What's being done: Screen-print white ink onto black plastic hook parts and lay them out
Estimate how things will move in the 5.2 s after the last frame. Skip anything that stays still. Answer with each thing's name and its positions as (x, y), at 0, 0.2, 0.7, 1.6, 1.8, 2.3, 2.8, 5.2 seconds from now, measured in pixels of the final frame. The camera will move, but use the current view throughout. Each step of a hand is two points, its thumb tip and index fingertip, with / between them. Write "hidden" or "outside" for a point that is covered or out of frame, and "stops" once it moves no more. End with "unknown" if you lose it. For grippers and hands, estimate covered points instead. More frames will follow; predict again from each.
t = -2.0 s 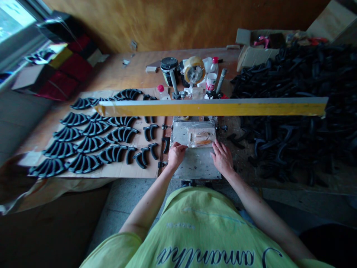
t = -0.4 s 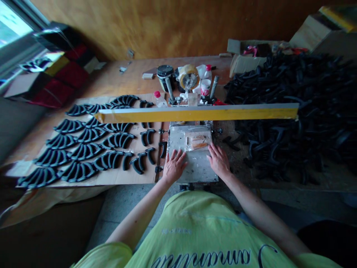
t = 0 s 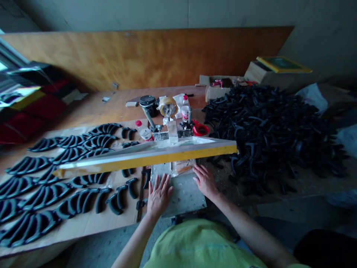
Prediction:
red tape dispenser: (200, 129) (200, 129) (201, 126) (195, 206) (188, 218) (174, 219) (183, 228) (198, 133)
strip of clear tape: hidden hidden hidden hidden hidden (159, 181) (142, 179) (148, 237)
right hand: (195, 178)/(192, 170) (203, 156)/(199, 155) (197, 131)/(198, 122) (206, 227)/(202, 187) (199, 242)/(196, 197) (183, 246)/(186, 197) (196, 253)/(190, 205) (193, 151)/(192, 147)

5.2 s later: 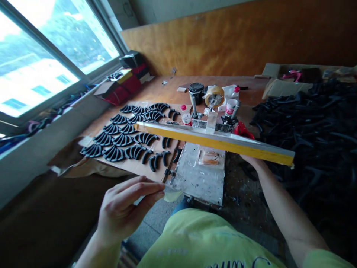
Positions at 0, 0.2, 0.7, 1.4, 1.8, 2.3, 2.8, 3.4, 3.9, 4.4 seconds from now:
strip of clear tape: (172, 194) (167, 188) (155, 153) (196, 158) stops
left hand: (160, 191)/(168, 187) (161, 184)/(166, 183) (153, 148)/(155, 147) (197, 146)/(198, 140) (198, 147)/(201, 140) unknown
right hand: (227, 149)/(227, 143) (205, 184)/(204, 157) (177, 183)/(180, 173) (191, 171)/(193, 165) stops

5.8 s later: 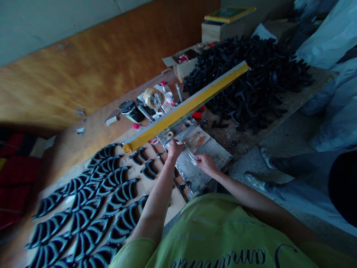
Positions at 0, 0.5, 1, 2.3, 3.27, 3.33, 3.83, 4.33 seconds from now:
strip of clear tape: (189, 153) (189, 151) (188, 151) (184, 148) (179, 147) stops
left hand: (182, 146)/(178, 141) (187, 149)/(182, 143) (188, 151)/(183, 145) (193, 155)/(188, 148) (179, 147)/(177, 142) (178, 146)/(178, 141) (179, 143)/(180, 143) (178, 141)/(180, 140)
right hand: (195, 161)/(192, 156) (195, 161)/(192, 156) (196, 162)/(193, 153) (202, 158)/(198, 155) (197, 159)/(193, 157) stops

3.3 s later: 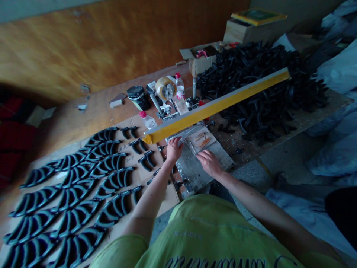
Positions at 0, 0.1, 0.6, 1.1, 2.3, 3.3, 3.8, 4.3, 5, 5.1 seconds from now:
strip of clear tape: (189, 145) (189, 145) (190, 144) (190, 145) (193, 146) (192, 148) (194, 146) (202, 141) stops
left hand: (183, 144)/(182, 138) (182, 142)/(182, 138) (183, 140)/(184, 140) (182, 138)/(185, 137) (191, 146)/(189, 136) (190, 142)/(189, 136) (197, 132)/(196, 132) (193, 140)/(189, 136) (201, 153)/(187, 140) (201, 153)/(187, 140)
right hand: (200, 159)/(195, 157) (198, 159)/(194, 155) (199, 158)/(193, 153) (198, 159)/(192, 154) (199, 159)/(192, 154) (200, 162)/(195, 157) (211, 143)/(207, 140) (209, 136)/(205, 131) (207, 136)/(206, 139) (206, 137)/(206, 140)

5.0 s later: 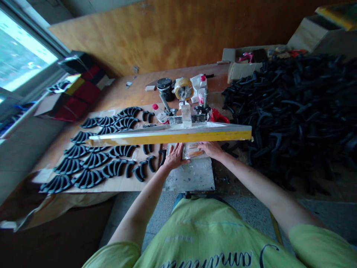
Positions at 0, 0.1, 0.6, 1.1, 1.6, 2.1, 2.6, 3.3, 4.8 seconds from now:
aluminium screen-printing frame with yellow edge: (177, 133) (177, 133) (177, 133) (177, 133) (177, 133) (177, 133) (177, 133) (179, 161) (187, 161)
black plastic hook part: hidden hidden (226, 150) (226, 150) (226, 150) (226, 147) (187, 150) hidden hidden
small ink-covered squeegee: hidden hidden hidden hidden hidden hidden hidden (189, 138) (184, 156)
left hand: (189, 161)/(182, 143) (189, 161)/(182, 143) (189, 161)/(182, 143) (186, 161)/(181, 145) (186, 161)/(182, 148) (175, 163)/(173, 154) (165, 161)/(164, 154) (138, 149)/(153, 150) (164, 165)/(166, 158)
right hand: (200, 149)/(199, 151) (199, 149)/(199, 151) (226, 169)/(223, 171) (204, 157)/(203, 144) (216, 152)/(213, 146) (227, 150)/(225, 146) (194, 151)/(190, 148) (210, 138)/(207, 134) (189, 158)/(186, 159)

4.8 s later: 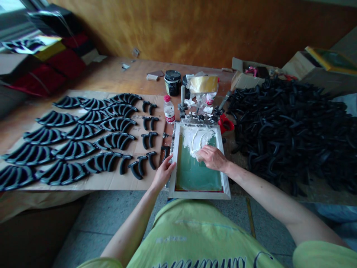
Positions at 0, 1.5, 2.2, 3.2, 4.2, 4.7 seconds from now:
aluminium screen-printing frame with yellow edge: (199, 160) (229, 128) stops
black plastic hook part: hidden (204, 149) (206, 148) (207, 161) hidden hidden
left hand: (175, 163)/(173, 156) (165, 125)/(173, 124) (193, 159)/(195, 159) (201, 164)/(202, 165) unknown
right hand: (203, 158)/(199, 158) (210, 150)/(208, 146) (210, 148)/(208, 147) (195, 178)/(196, 177) (232, 112)/(228, 112) (211, 114)/(210, 113)

